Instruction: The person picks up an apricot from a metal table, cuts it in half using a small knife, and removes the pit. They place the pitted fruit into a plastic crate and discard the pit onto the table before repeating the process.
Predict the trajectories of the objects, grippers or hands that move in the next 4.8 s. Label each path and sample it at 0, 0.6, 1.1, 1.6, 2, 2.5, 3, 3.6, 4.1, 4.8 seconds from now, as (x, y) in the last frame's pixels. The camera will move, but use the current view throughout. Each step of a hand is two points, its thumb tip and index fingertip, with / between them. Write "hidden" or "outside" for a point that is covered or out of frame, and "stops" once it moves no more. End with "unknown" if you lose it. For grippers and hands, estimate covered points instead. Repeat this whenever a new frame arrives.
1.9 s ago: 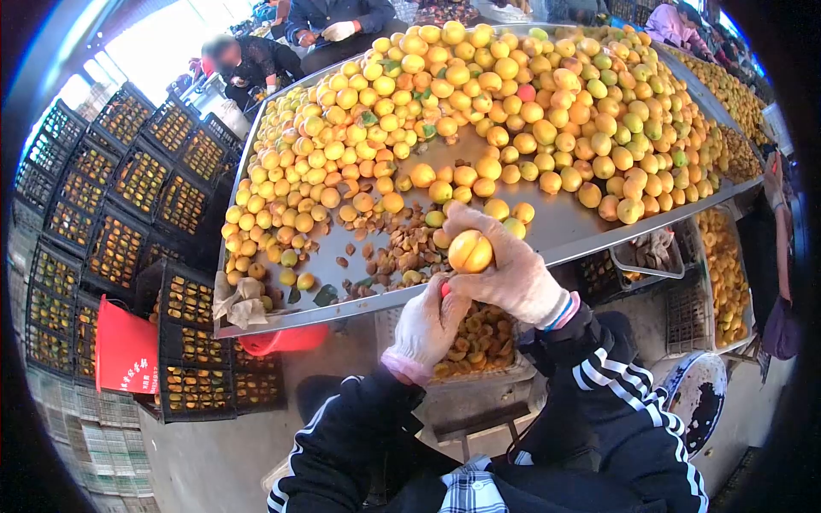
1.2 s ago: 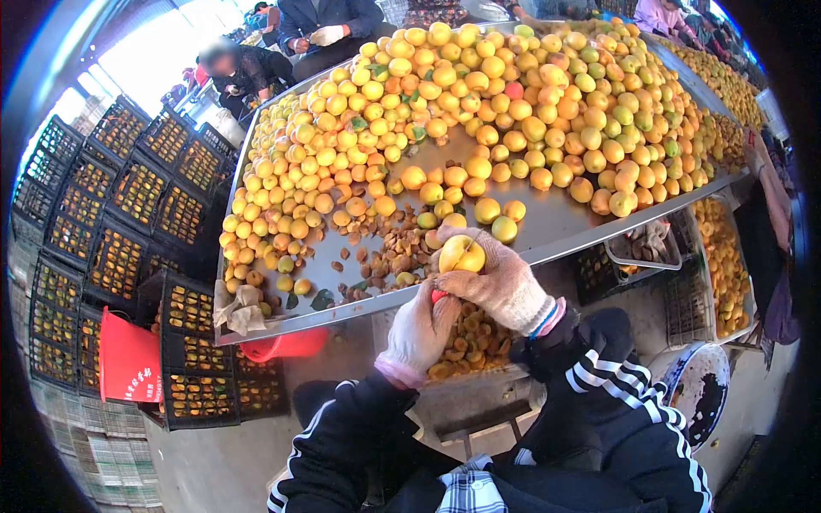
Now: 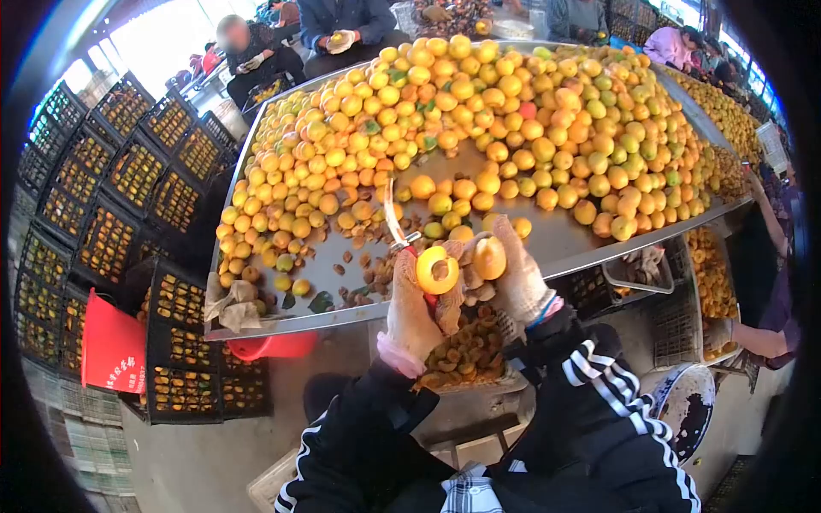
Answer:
red-handled knife: (404, 244) (385, 266) (376, 308) (428, 345) (405, 299) (355, 277) (340, 287) (317, 311) (353, 259) (409, 264)
yellow-orange apricot: (488, 258) (469, 276) (474, 296) (458, 286) (446, 278) (433, 270) (423, 267) hidden hidden hidden
blemished orange apricot: hidden hidden hidden (496, 264) (496, 264) (496, 264) (496, 264) (491, 259) (486, 255) (570, 232)
left hand: (432, 270)/(438, 251) (419, 275)/(426, 261) (446, 309)/(443, 291) (469, 326)/(470, 299) (444, 294)/(442, 280) (384, 260)/(380, 254) (362, 273)/(359, 264) (384, 307)/(381, 290) (397, 252)/(399, 244) (427, 284)/(429, 278)
right hand: (505, 218)/(469, 259) (486, 239)/(443, 256) (474, 254)/(445, 284) (469, 251)/(443, 274) (451, 249)/(432, 260) (435, 247)/(418, 251) (422, 252)/(407, 244) (501, 266)/(504, 260) (477, 271)/(495, 257) (594, 238)/(561, 209)

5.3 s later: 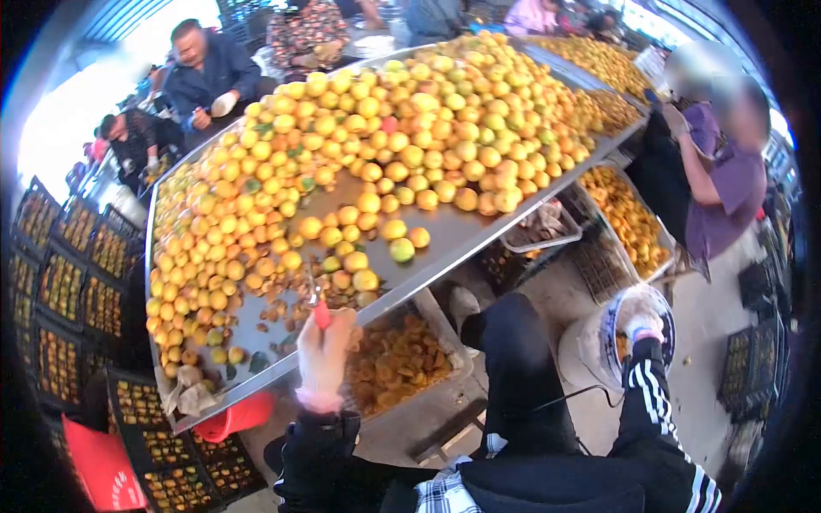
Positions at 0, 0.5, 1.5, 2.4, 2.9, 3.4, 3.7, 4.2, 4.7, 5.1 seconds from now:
red-handled knife: (319, 305) (301, 307) (331, 304) (336, 291) (339, 313) (336, 313) (342, 318) (341, 317) (344, 315) (348, 312)
yellow apricot: (394, 231) (395, 229) (354, 259) (344, 269) (349, 278) (355, 282) (356, 283) (358, 281) stops
left hand: (342, 314)/(347, 317) (317, 322)/(324, 321) (348, 313)/(351, 312) (345, 300)/(351, 307) (347, 316)/(345, 320) (346, 319)/(342, 321) (353, 323)/(344, 323) (353, 322)/(343, 324) (351, 319)/(345, 318) (356, 315)/(349, 318)
right hand: (624, 310)/(633, 294) (389, 231)/(395, 212) (350, 223)/(321, 245) (341, 227)/(317, 249) (329, 284)/(316, 272) (332, 305)/(324, 264) (336, 297)/(324, 280) (335, 305)/(327, 270) (340, 305)/(337, 267) (334, 295)/(327, 272)

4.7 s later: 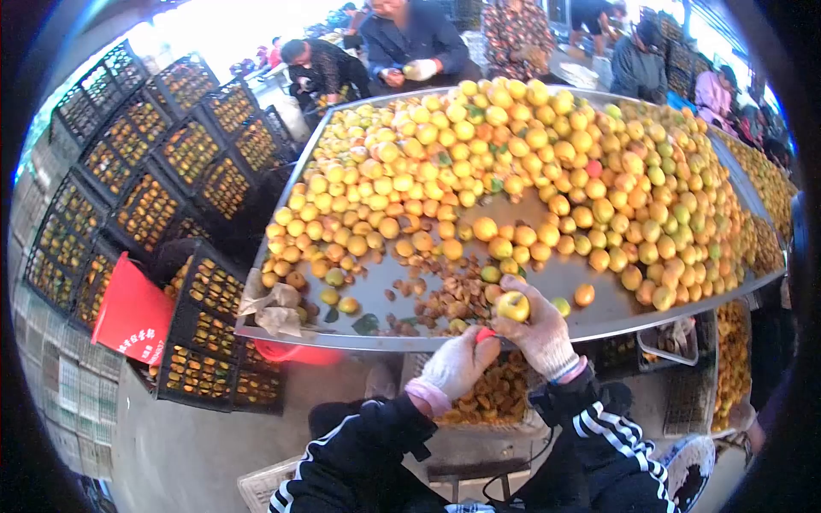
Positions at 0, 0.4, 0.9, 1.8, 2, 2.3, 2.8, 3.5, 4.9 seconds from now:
red-handled knife: (488, 332) (492, 331) (490, 329) (492, 351) (452, 299) (447, 312) (428, 344) (472, 376) (392, 311)
left hand: (495, 341)/(485, 335) (500, 340)/(488, 337) (499, 341)/(486, 334) (499, 352)/(481, 330) (463, 302)/(468, 307) (463, 313)/(485, 327) (478, 342)/(479, 324) (496, 350)/(508, 331) (438, 303)/(438, 295)
right hand: (495, 324)/(508, 286) (502, 315)/(501, 287) (506, 310)/(504, 283) (489, 326)/(478, 332) (484, 308)/(481, 307) (529, 274)/(495, 304) (520, 289)/(485, 318) (507, 291)/(482, 305) (545, 311)/(561, 292)

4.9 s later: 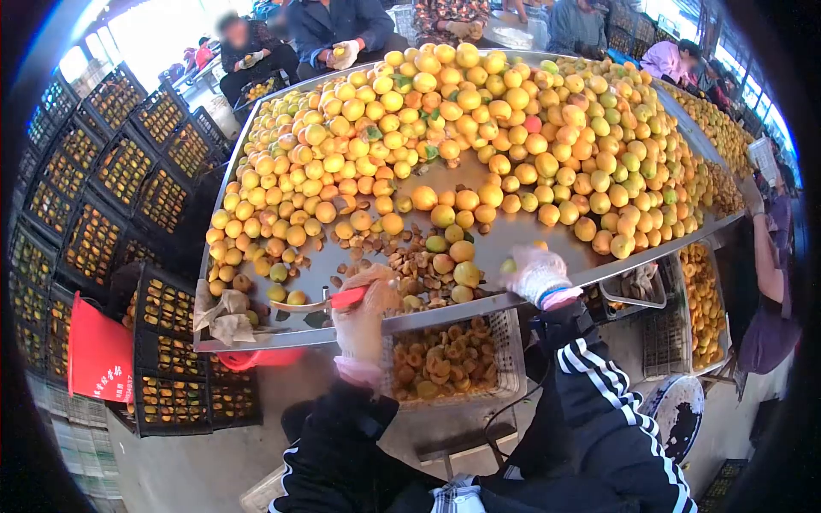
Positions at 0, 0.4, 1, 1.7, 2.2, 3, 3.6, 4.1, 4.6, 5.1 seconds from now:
red-handled knife: (336, 300) (403, 277) (443, 286) (432, 289) (434, 302) (436, 317) (436, 309) (433, 300) (426, 302) (436, 321)
green apricot: (511, 268) (481, 251) (465, 254) (446, 279) (449, 269) (456, 283) (459, 281) (455, 266) (462, 272) hidden
left hand: (383, 283)/(382, 274) (416, 298)/(425, 302) (445, 299)/(451, 311) (435, 303)/(445, 321) (435, 314)/(440, 325) (442, 325)/(437, 329) (448, 317)/(440, 317) (441, 307)/(438, 311) (437, 312)/(430, 328) (460, 337)/(434, 285)
right hand: (498, 275)/(513, 252) (502, 224)/(466, 238) (506, 209)/(443, 244) (460, 231)/(429, 271) (492, 220)/(429, 261) (453, 289)/(427, 277) (443, 296)/(440, 269) (439, 281)/(441, 251) (440, 290)/(449, 256) (453, 310)/(427, 315)

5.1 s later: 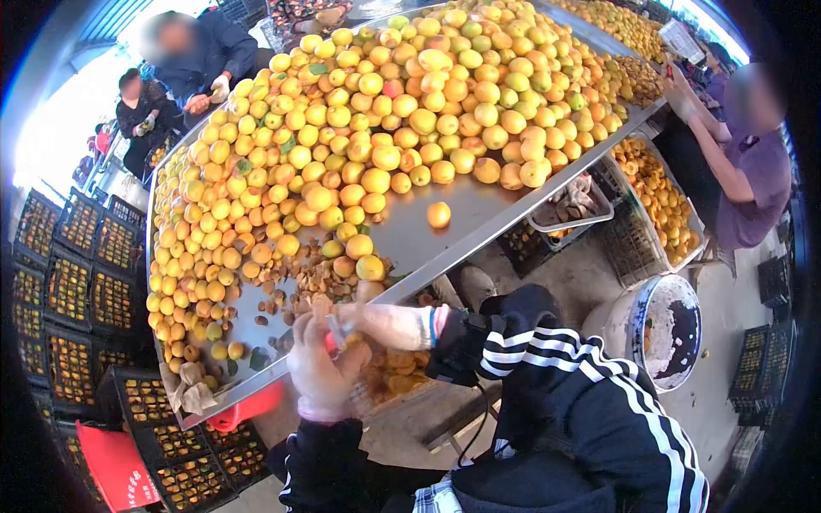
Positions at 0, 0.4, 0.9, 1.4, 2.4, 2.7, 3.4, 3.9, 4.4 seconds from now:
red-handled knife: (333, 336) (361, 355) (325, 326) (302, 319) (274, 301) (277, 296) (304, 297) (290, 291) (273, 300)
left hand: (366, 342)/(317, 302) (380, 352)/(333, 323) (340, 322)/(319, 308) (312, 308)/(306, 304) (298, 301)/(294, 276) (304, 303)/(308, 278) (320, 302)/(315, 290) (299, 295)/(305, 292) (286, 306)/(279, 303)
right hand: (341, 321)/(322, 333) (340, 332)/(329, 337) (333, 295)/(327, 312) (321, 312)/(324, 304) (330, 279)/(325, 259) (312, 324)/(306, 257) (332, 301)/(327, 285) (304, 319)/(297, 302) (310, 326)/(304, 310)

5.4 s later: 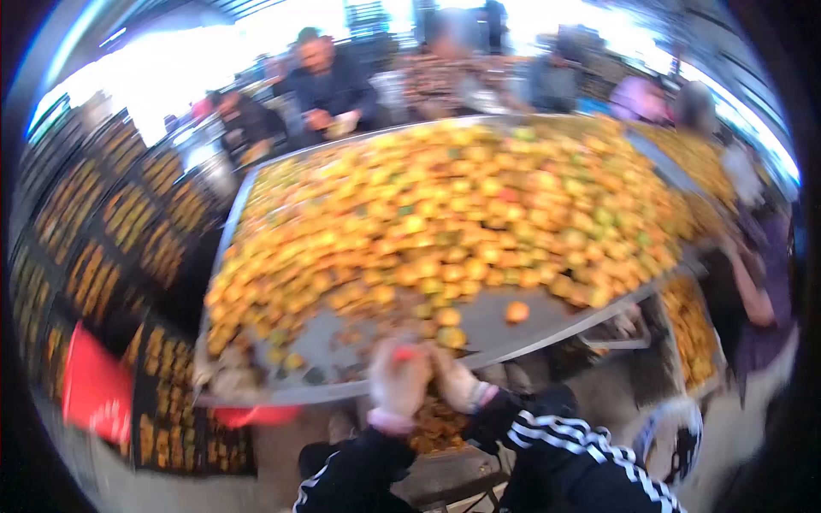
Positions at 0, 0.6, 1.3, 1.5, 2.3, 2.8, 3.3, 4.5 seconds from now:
red-handled knife: (404, 353) (392, 347) (354, 339) (354, 339) (436, 340) (447, 347) (457, 357) (427, 366)
golden apricot: hidden hidden (420, 265) (406, 274) (460, 312) (464, 318) (474, 330) (442, 338)
left hand: (420, 356)/(416, 352) (413, 347)/(418, 359) (371, 345)/(382, 345) (369, 346)/(376, 347) (437, 350)/(444, 360) (455, 358)/(453, 359) (464, 365)/(457, 359) (438, 370)/(426, 368)
right hand: (430, 357)/(416, 349) (678, 244)/(652, 240) (415, 276)/(421, 245) (416, 278)/(412, 258) (488, 279)/(449, 297) (501, 280)/(446, 307) (498, 298)/(455, 317) (458, 326)/(423, 323)

